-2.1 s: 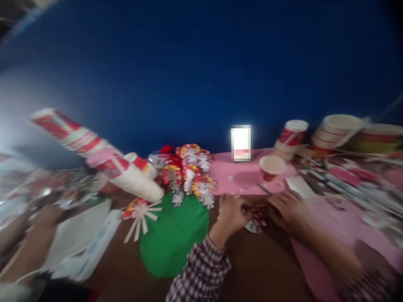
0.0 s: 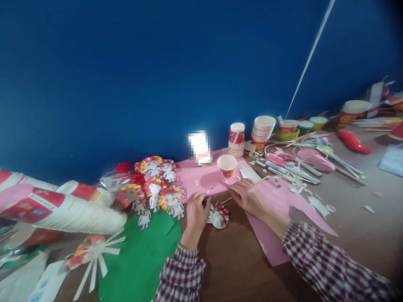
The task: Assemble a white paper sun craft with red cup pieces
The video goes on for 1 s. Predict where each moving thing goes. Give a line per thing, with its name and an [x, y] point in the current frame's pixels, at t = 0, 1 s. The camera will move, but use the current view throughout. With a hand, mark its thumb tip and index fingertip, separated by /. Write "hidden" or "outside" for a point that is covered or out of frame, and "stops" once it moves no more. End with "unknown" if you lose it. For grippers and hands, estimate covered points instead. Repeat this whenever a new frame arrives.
small gray craft tool: [226, 185] [244, 178]
right hand: [233, 190]/[226, 188] [241, 177]/[240, 182]

